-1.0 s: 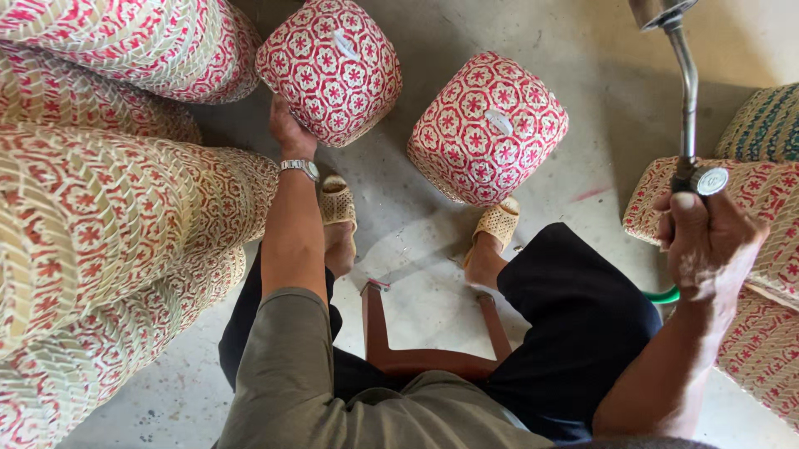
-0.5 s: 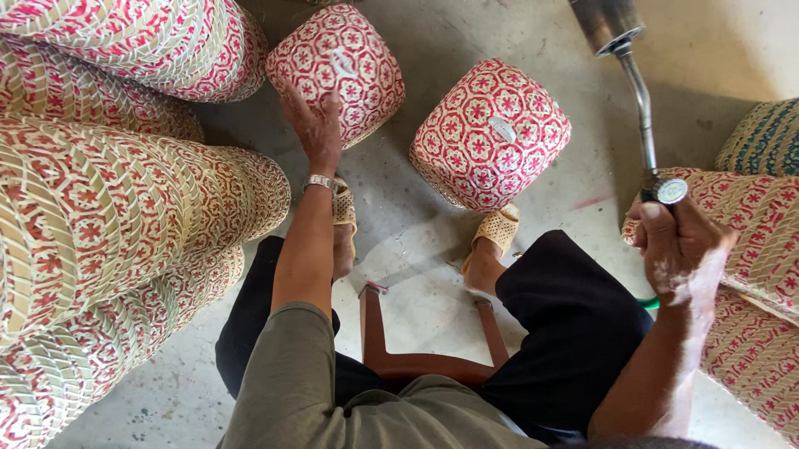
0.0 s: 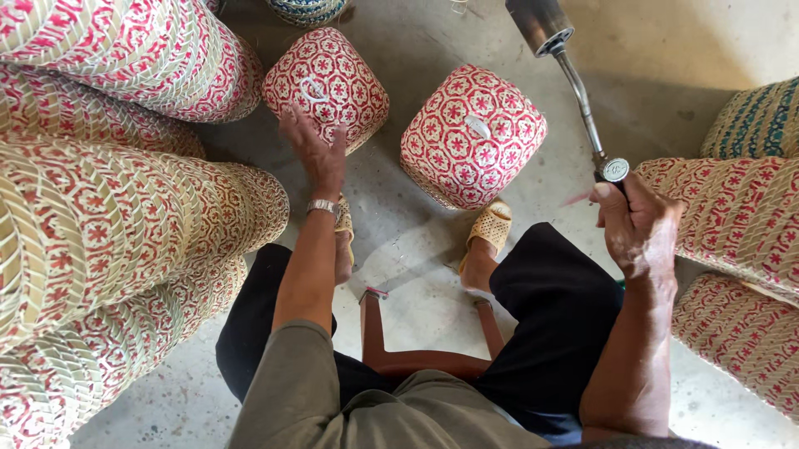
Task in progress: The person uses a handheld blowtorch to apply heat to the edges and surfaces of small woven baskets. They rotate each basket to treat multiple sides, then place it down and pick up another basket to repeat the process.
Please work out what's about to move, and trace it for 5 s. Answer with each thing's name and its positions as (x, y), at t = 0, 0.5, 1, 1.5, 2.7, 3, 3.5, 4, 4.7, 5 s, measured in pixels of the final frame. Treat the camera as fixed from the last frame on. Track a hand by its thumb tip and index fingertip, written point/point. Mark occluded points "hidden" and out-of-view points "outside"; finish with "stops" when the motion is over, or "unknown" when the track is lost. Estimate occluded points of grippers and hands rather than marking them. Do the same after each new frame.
handheld gas blowtorch: (584, 106) (572, 106) (580, 117) (675, 141) (566, 338) (583, 356) (646, 341) (652, 318) (565, 319) (552, 337)
red patterned woven basket: (473, 135) (473, 135) (474, 144) (469, 144) (287, 123) (307, 151) (315, 188) (319, 208) (272, 52) (281, 75)
left hand: (343, 124)/(287, 104) (377, 127)/(340, 95) (484, 124)/(476, 110) (462, 132)/(462, 127) (135, 177)/(127, 158) (145, 178)/(141, 161) (167, 198)/(171, 185) (225, 260)/(262, 228) (200, 146)/(211, 112) (212, 157)/(215, 162)
right hand: (604, 181)/(598, 191) (595, 188)/(597, 175) (580, 201)/(602, 181) (646, 234)/(667, 223) (611, 433)/(646, 418) (633, 439)/(663, 414) (681, 426)/(708, 396) (688, 406)/(700, 381) (619, 386)/(645, 379) (607, 409)/(632, 397)

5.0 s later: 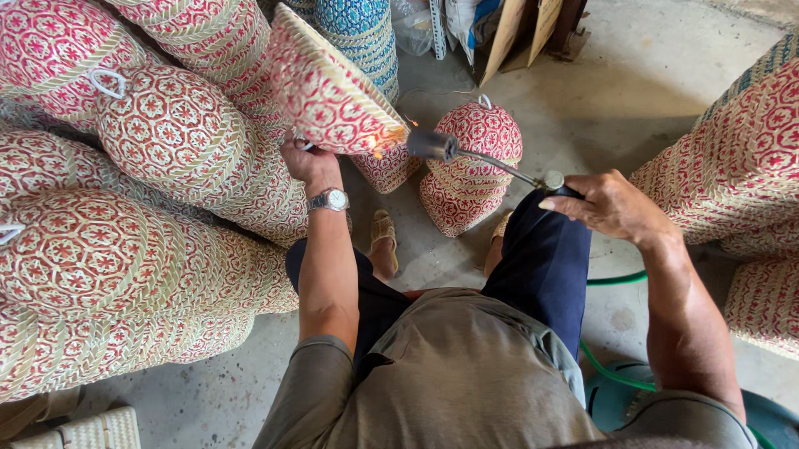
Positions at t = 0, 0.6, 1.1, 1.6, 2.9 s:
handheld gas blowtorch: (499, 165) (497, 167) (487, 96) (511, 84) (464, 85)
red patterned woven basket: (332, 91) (334, 92) (374, 104) (381, 118) (458, 191)
left hand: (290, 133)/(292, 133) (288, 127)/(287, 121) (315, 132)/(331, 116) (332, 142)/(349, 127) (403, 176)/(408, 180)
right hand: (549, 205)/(573, 208) (542, 200)/(566, 204) (519, 142)/(550, 138) (524, 147)/(548, 155) (486, 138)/(505, 123)

